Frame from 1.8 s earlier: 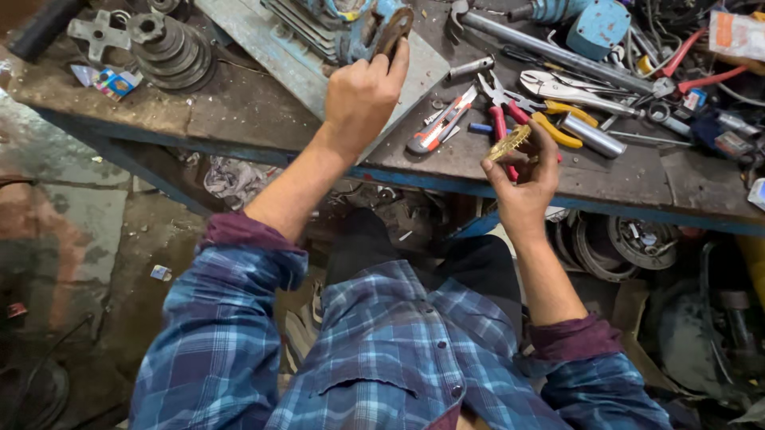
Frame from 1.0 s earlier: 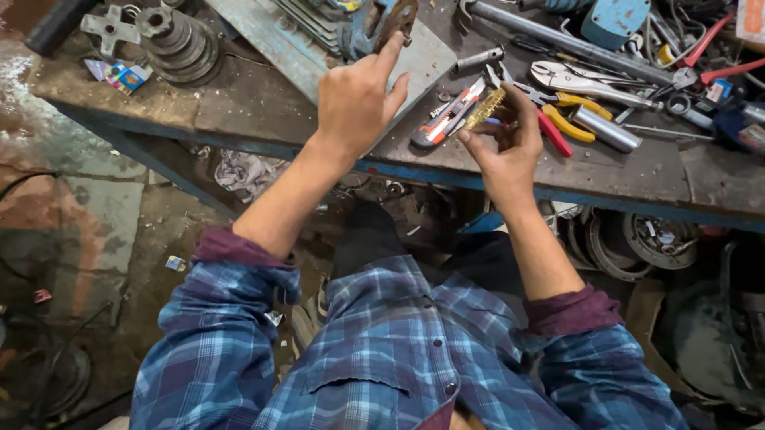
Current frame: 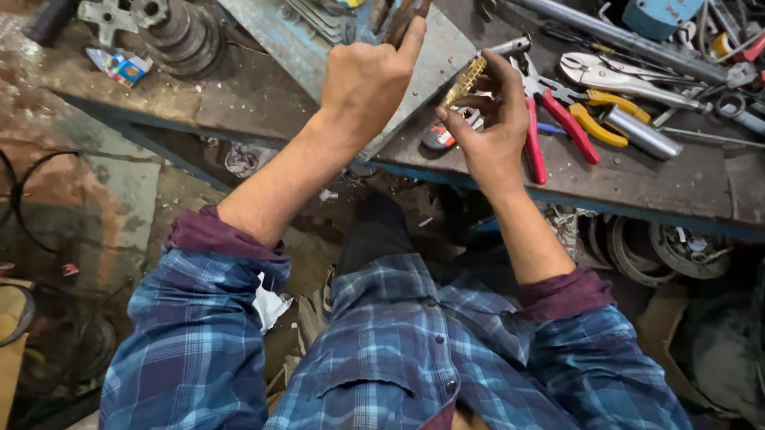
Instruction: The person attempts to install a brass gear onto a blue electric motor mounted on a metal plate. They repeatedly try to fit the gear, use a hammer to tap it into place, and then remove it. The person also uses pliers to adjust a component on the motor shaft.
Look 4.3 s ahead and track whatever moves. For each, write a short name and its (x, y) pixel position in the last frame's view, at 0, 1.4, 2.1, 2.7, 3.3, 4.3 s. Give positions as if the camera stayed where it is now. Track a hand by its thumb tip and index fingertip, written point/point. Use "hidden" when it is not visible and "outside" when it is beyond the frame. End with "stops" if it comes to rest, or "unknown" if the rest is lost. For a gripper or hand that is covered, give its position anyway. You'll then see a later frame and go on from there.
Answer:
brass gear: (465, 81) (429, 62) (424, 68) (440, 70) (451, 79) (431, 68)
left hand: (398, 60)/(416, 14) (341, 74)/(347, 31) (282, 87)/(223, 50) (287, 80)/(237, 46) (284, 67)/(234, 39) (279, 59)/(242, 30)
right hand: (440, 113)/(485, 54) (410, 98)/(446, 37) (401, 97)/(450, 38) (435, 94)/(454, 52) (448, 101)/(464, 68) (407, 94)/(447, 45)

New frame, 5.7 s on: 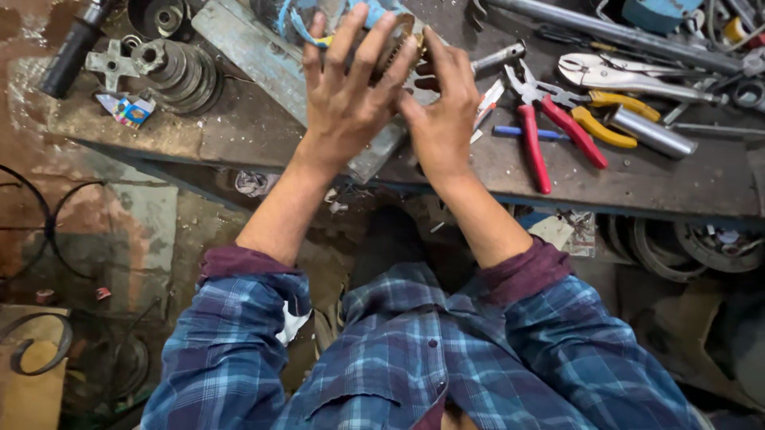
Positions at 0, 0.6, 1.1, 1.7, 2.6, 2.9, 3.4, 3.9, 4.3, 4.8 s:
brass gear: (400, 50) (409, 50) (412, 45) (410, 43) (419, 33) (431, 48) (431, 51) (420, 44) (416, 36) (410, 32)
steel tubular socket spanner: (498, 57) (498, 57) (498, 57) (498, 57) (498, 57) (498, 57) (498, 57) (498, 57) (497, 49) (437, 78)
left hand: (392, 73)/(412, 38) (406, 77)/(414, 33) (399, 84)/(414, 31) (399, 81)/(410, 33) (399, 74)/(416, 19) (414, 80)/(436, 33) (418, 78)/(442, 30) (405, 75)/(419, 34) (398, 78)/(414, 30) (394, 72)/(404, 26)
right hand: (398, 88)/(426, 26) (397, 92)/(444, 21) (524, 127)/(556, 107) (516, 129)/(539, 118) (551, 132)/(564, 122) (631, 137)/(644, 123) (527, 152)/(542, 134) (509, 63)/(501, 40) (508, 59)/(518, 42) (446, 100)/(455, 76)

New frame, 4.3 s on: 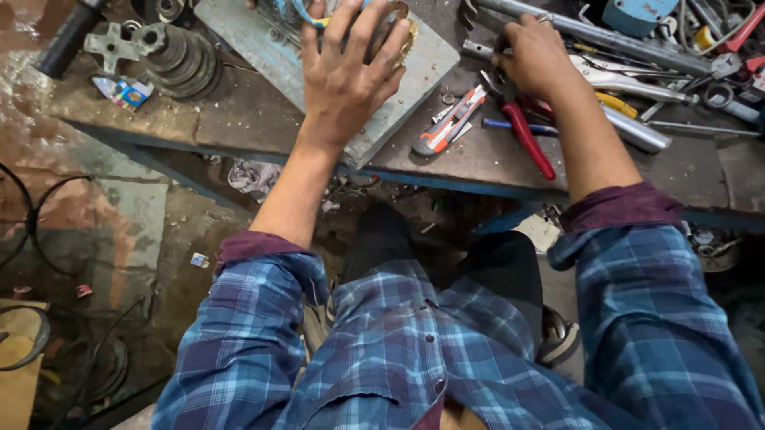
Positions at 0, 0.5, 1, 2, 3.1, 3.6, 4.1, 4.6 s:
brass gear: (404, 33) (400, 30) (395, 28) (393, 25) (384, 40) stops
steel tubular socket spanner: (484, 51) (421, 74) (412, 70) (409, 68) (409, 66) (418, 64) (407, 60) (411, 69)
steel claw hammer: (580, 30) (580, 30) (580, 30) (580, 30) (580, 30) (561, 4) outside (621, 158)
left hand: (387, 75)/(402, 26) (384, 68)/(392, 22) (379, 70)/(388, 25) (379, 65)/(388, 23) (418, 51)/(424, 98) (425, 47)/(427, 93) (415, 43)/(418, 91) (418, 46)/(424, 91)
right hand: (495, 61)/(505, 44) (432, 95)/(441, 71) (428, 83)/(434, 63) (427, 82)/(430, 61) (423, 83)/(428, 57) (559, 28)/outside (679, 23)/(692, 19) (615, 180)/(636, 162)

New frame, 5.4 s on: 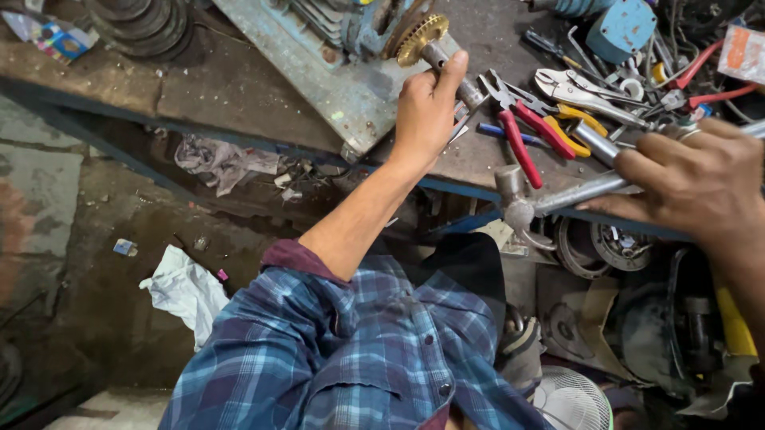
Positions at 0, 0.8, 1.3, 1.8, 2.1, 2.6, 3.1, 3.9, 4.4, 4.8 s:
steel tubular socket spanner: (453, 75) (449, 66) (450, 72) (464, 67) (466, 69) (472, 71) (473, 83) (472, 84) (472, 89) (469, 90)
steel claw hammer: (604, 186) (603, 144) (602, 170) (499, 215) (481, 176) (487, 169) (499, 184) (506, 215) (510, 215) (551, 126)
left hand: (459, 56)/(449, 108) (457, 45)/(456, 96) (459, 54)/(455, 99) (465, 45)/(454, 91) (465, 46)/(459, 89) (465, 51)/(459, 93) (464, 61)/(458, 104) (470, 67)/(453, 115) (477, 71)/(455, 122) (478, 73)/(461, 120)
right hand: (584, 206)/(640, 167) (615, 163)/(666, 111) (591, 190)/(647, 170) (497, 209)/(469, 219) (471, 181)/(446, 182) (477, 177)/(451, 183) (483, 194)/(451, 203) (502, 209)/(477, 224) (510, 206)/(485, 222) (536, 139)/(557, 135)

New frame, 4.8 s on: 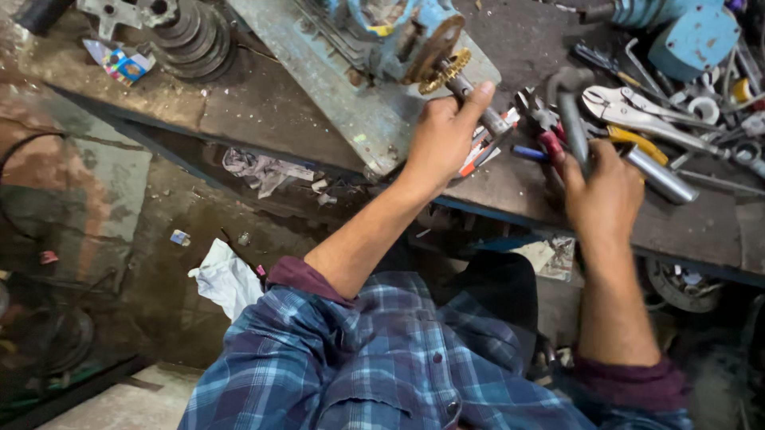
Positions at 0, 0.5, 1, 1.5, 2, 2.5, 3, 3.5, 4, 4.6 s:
brass gear: (445, 72) (445, 72) (445, 72) (439, 77) (438, 77) (440, 99) (445, 99) (440, 95) (444, 91) (467, 102)
steel tubular socket spanner: (477, 104) (483, 109) (473, 111) (470, 106) (463, 111) (524, 126) (511, 131) (526, 134) stops
steel claw hammer: (578, 141) (597, 149) stops
left hand: (489, 85)/(474, 134) (488, 91)/(476, 134) (461, 113)/(440, 107) (421, 104)/(399, 91) (429, 105)/(423, 95) (430, 125)/(427, 119) (432, 128)/(433, 117) (436, 126)/(437, 114) (444, 124)/(443, 113) (453, 122)/(453, 112)
right hand: (563, 154)/(588, 151) (481, 133)/(493, 103) (480, 125)/(481, 108) (476, 120)/(479, 103) (471, 126)/(472, 109) (532, 137)/(535, 123) (517, 142)/(528, 129) (444, 101)/(451, 91) (447, 91)/(460, 89) (553, 194)/(567, 194)

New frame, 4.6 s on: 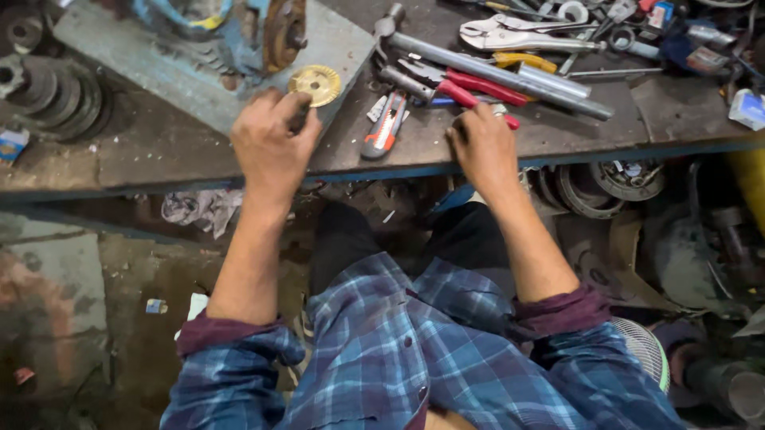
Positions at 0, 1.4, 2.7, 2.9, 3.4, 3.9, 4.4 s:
brass gear: (314, 85) (318, 82) (240, 176) (275, 182) (292, 186) (353, 160) (507, 212)
left hand: (312, 109)/(304, 100) (305, 110)/(299, 99) (244, 194)/(232, 190) (255, 188)/(255, 180) (278, 173)/(296, 169) (195, 232)/(203, 215) (162, 137)/(144, 115)
right hand: (448, 131)/(459, 126) (637, 131)/(647, 115) (346, 200)/(340, 169) (315, 221)/(290, 151) (301, 214)/(257, 141) (360, 198)/(355, 128) (494, 237)/(515, 194)

